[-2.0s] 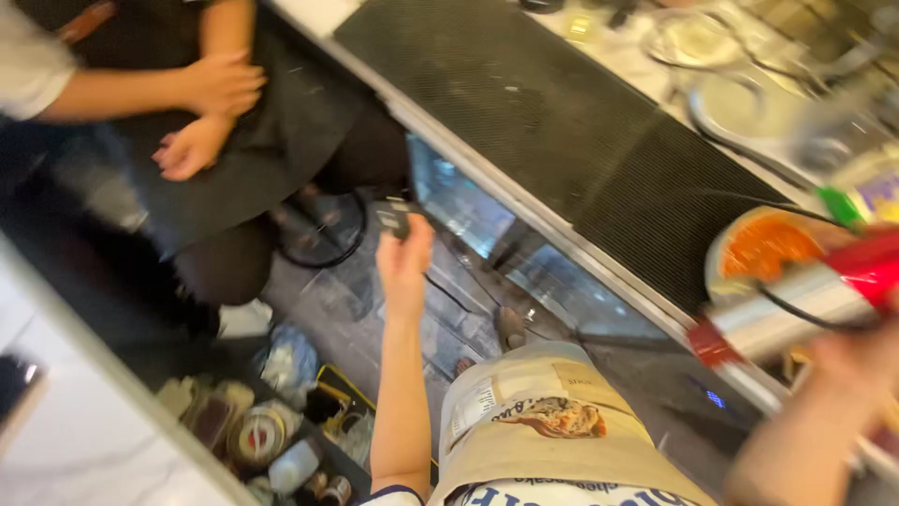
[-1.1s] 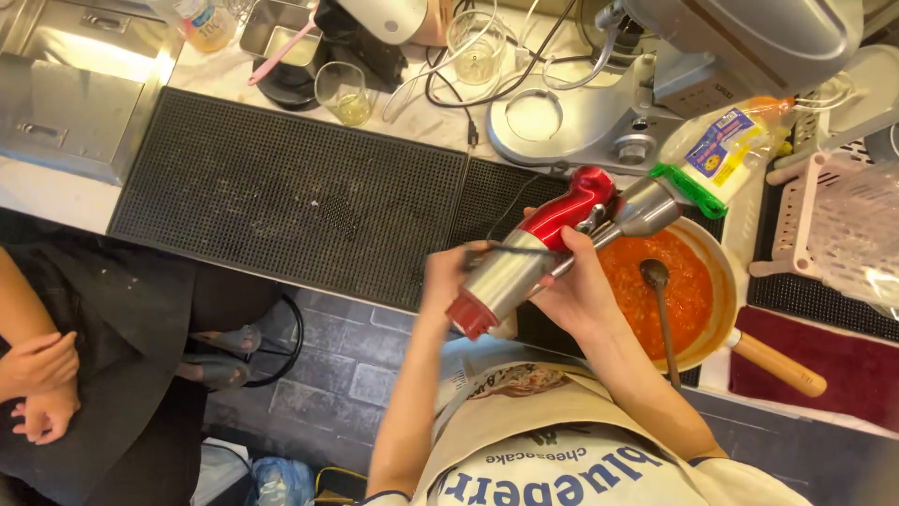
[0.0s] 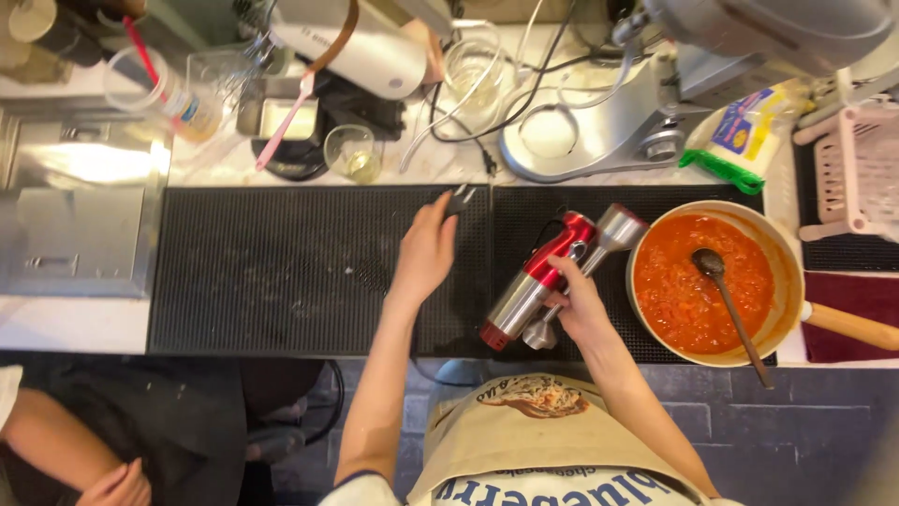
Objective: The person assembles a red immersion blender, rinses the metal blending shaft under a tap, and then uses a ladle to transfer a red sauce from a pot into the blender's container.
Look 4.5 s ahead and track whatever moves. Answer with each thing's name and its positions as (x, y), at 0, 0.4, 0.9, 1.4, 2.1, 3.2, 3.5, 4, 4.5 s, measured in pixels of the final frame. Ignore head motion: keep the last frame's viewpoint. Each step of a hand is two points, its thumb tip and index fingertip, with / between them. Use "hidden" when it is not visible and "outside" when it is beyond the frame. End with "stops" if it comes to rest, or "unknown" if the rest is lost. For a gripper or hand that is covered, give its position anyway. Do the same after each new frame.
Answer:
black blender plug and cord: (457, 201) outside outside outside (558, 56) hidden hidden hidden outside
round black power plug: hidden outside outside outside (560, 33) hidden hidden hidden hidden
left hand: (452, 221)/(446, 194) outside outside (582, 2)/(568, 9) (562, 56)/(551, 62) outside/(597, 2) outside outside (590, 42)/(563, 9)

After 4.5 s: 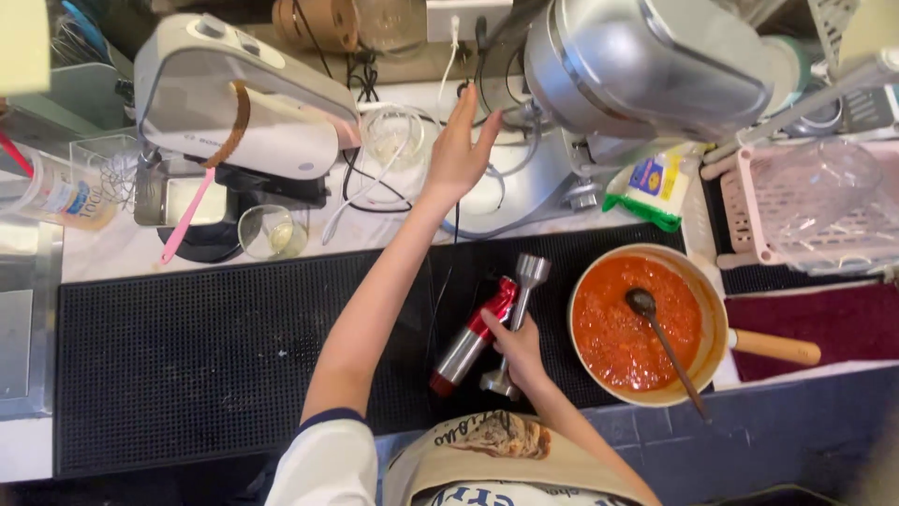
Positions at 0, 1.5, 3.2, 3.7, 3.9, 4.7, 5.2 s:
red and silver immersion blender body: (475, 335) (459, 374) stops
metal blending shaft: (515, 323) (500, 359) stops
gray-brown cloth: hidden hidden hidden outside outside (831, 243) (841, 225)
left hand: (497, 121)/(470, 89) (234, 493)/(222, 473) outside outside outside (828, 228)/(828, 222) (844, 217)/(836, 206)
right hand: (487, 314)/(496, 312) outside/(246, 505) outside outside outside (898, 203)/outside (856, 210)/(845, 202)

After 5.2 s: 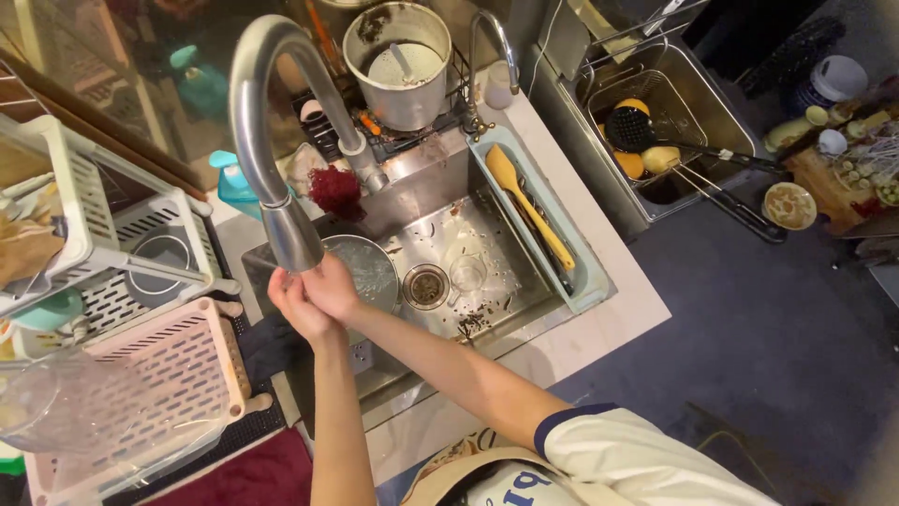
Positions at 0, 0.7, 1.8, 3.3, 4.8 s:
gray-brown cloth: (302, 285) (353, 263) (364, 304) outside outside
left hand: (298, 278)/(292, 265) (336, 257)/(339, 242) (342, 280)/(354, 305) outside outside
right hand: (302, 266)/(299, 257) (367, 241)/(360, 232) (393, 278)/(386, 262) outside outside

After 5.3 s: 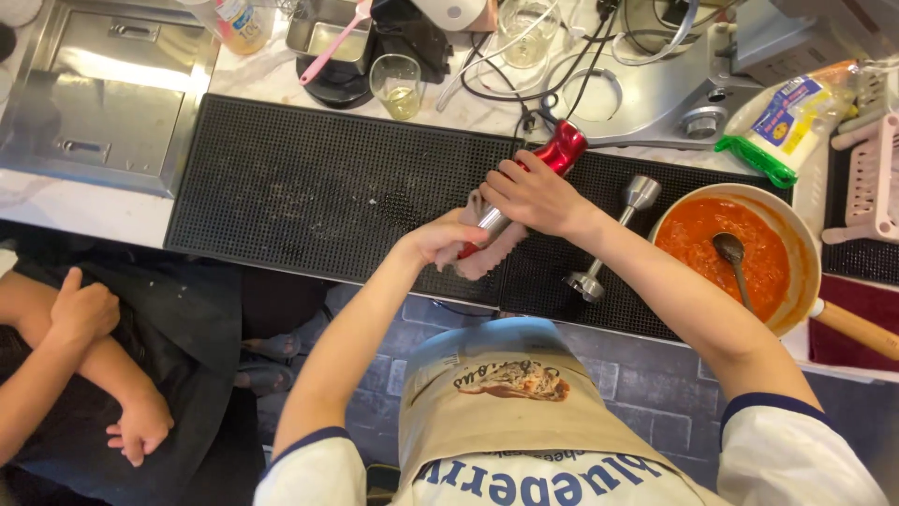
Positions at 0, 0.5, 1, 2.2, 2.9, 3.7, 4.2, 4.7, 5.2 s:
red and silver immersion blender body: (523, 190) (517, 169) (540, 208) (493, 216) (464, 257) (449, 194) (467, 168) (519, 153) (546, 157)
gray-brown cloth: (485, 249) (464, 234) (470, 213) (470, 231) (469, 300) (457, 212) (469, 183) (477, 229) (493, 267)
left hand: (490, 238)/(504, 222) (496, 229)/(489, 208) (519, 253)/(490, 182) (483, 261)/(470, 227) (464, 253)/(497, 268) (453, 199)/(409, 181) (476, 168)/(432, 142) (487, 214)/(458, 189) (456, 243)/(478, 223)
right hand: (505, 205)/(490, 189) (503, 190)/(485, 175) (508, 241)/(477, 211) (512, 221)/(494, 197) (482, 223)/(471, 217) (495, 184)/(454, 171) (504, 158)/(464, 163) (508, 159)/(487, 161) (552, 155)/(521, 145)

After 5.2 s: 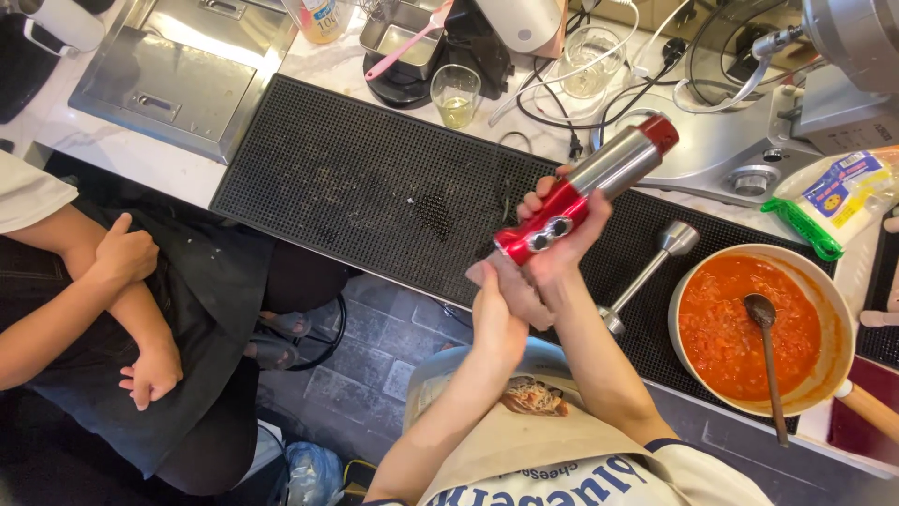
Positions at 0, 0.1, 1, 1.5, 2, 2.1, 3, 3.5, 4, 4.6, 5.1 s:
red and silver immersion blender body: (586, 190) (576, 193) (576, 262) (612, 369) (856, 375) (707, 276) (492, 239) stops
metal blending shaft: (645, 277) (645, 277) (645, 277) (645, 277) (645, 277) (645, 277) (639, 290) (581, 313) (335, 286) (334, 297) outside
gray-brown cloth: (513, 288) (517, 286) (463, 221) (464, 184) (519, 150) (496, 131) (486, 224) (409, 245) (151, 193) hidden hidden
left hand: (480, 259)/(504, 242) (477, 247)/(513, 234) (443, 188)/(464, 193) (460, 147)/(470, 155) (527, 137)/(526, 140) (501, 139)/(500, 138) (459, 202)/(483, 197) (383, 233)/(403, 221) (119, 178)/(120, 174) (24, 181)/(14, 176) outside
right hand: (591, 188)/(560, 174) (597, 194)/(559, 179) (592, 249)/(538, 256) (645, 382)/(573, 404) (839, 415)/(746, 440) (708, 286)/(638, 302) (587, 306)/(614, 301) (549, 348)/(584, 337) (381, 326)/(388, 291) (371, 346)/(376, 319) outside

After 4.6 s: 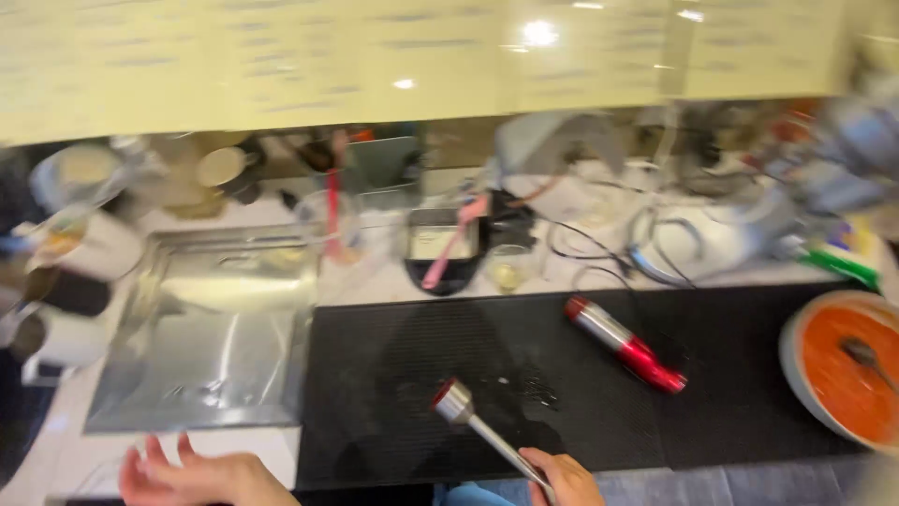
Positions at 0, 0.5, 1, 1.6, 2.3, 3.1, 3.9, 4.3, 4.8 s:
metal blending shaft: (494, 440) outside outside outside outside outside outside outside outside
left hand: (150, 457)/(135, 456) outside outside outside outside outside outside outside outside
right hand: (540, 478)/(536, 445) outside outside outside outside outside outside outside outside

